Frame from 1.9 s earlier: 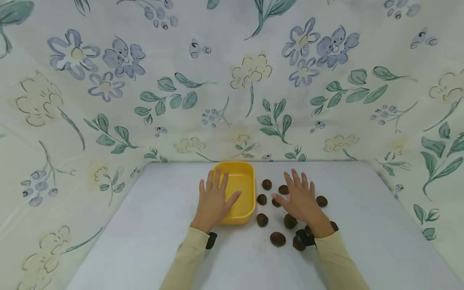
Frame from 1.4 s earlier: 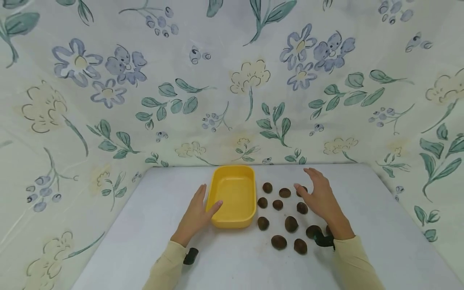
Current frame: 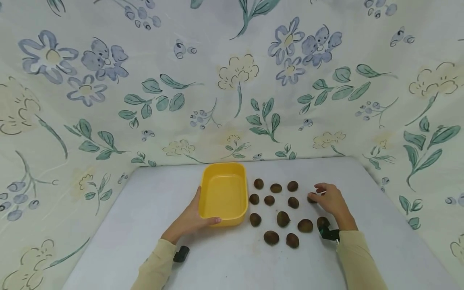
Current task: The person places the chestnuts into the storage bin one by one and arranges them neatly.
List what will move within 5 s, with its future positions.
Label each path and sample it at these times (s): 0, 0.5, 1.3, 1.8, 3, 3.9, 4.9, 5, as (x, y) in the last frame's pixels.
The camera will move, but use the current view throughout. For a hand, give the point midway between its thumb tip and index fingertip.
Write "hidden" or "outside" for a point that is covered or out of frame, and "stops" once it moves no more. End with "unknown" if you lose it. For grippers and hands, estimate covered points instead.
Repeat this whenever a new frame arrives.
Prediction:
brown chestnut: (312, 198) (312, 197) (310, 195) (298, 186) (248, 190) (216, 196) (209, 209) (210, 210)
right hand: (299, 190) (299, 197) (297, 195) (285, 186) (237, 190) (206, 196) (198, 210) (199, 211)

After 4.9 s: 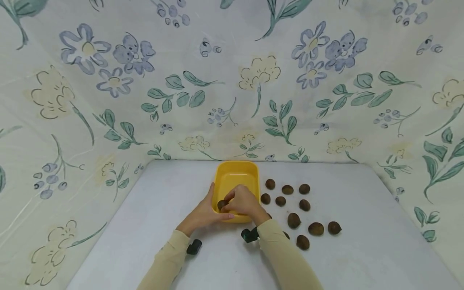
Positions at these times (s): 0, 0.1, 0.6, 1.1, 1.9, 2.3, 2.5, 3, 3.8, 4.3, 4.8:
right hand: (211, 205) (211, 206) (211, 210) (212, 208) (239, 183) (269, 180) (279, 182) (288, 189) (291, 199) stops

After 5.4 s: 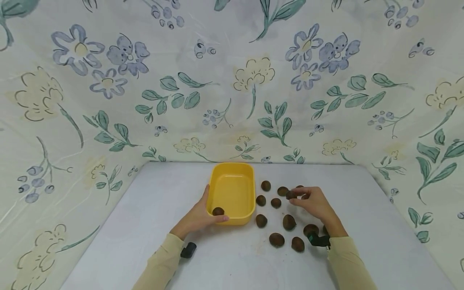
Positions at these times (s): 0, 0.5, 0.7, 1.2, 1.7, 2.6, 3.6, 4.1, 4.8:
brown chestnut: (291, 195) (280, 194) (275, 194) (263, 194) (244, 193) (222, 196) (220, 201) (219, 203) (216, 205)
right hand: (277, 196) (269, 194) (264, 194) (252, 194) (235, 193) (213, 195) (210, 201) (210, 202) (207, 205)

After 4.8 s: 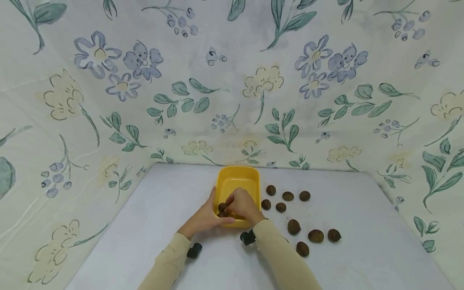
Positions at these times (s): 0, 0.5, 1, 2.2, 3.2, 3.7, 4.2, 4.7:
brown chestnut: (281, 207) (281, 207) (281, 207) (281, 207) (280, 210) (279, 207) (274, 199) (264, 199)
right hand: (214, 207) (219, 194) (247, 185) (267, 197) (268, 208) (266, 207) (261, 198) (252, 198)

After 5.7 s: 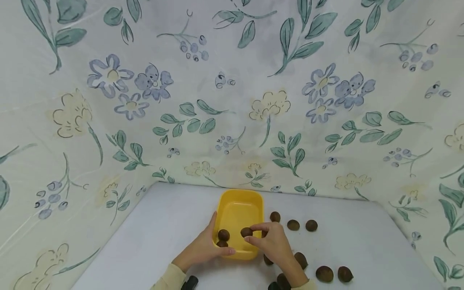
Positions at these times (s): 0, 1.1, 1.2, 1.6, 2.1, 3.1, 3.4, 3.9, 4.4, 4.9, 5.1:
brown chestnut: (246, 233) (236, 241) stops
right hand: (235, 231) (223, 242) (224, 242) (222, 243) (224, 242) (266, 211) (292, 204) (301, 206) (301, 213) (300, 218) (299, 219)

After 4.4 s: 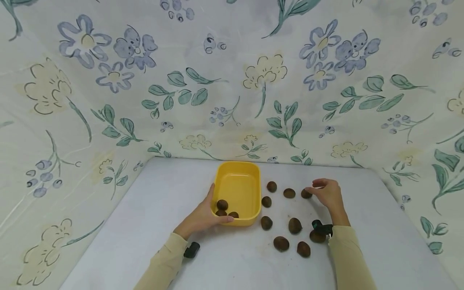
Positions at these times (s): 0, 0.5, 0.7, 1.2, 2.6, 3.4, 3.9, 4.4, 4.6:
brown chestnut: (307, 193) (307, 193) (307, 194) (306, 194) (295, 183) (267, 189) (254, 198) (245, 199) (241, 200)
right hand: (296, 185) (295, 190) (294, 191) (293, 193) (281, 180) (254, 189) (243, 198) (234, 199) (230, 200)

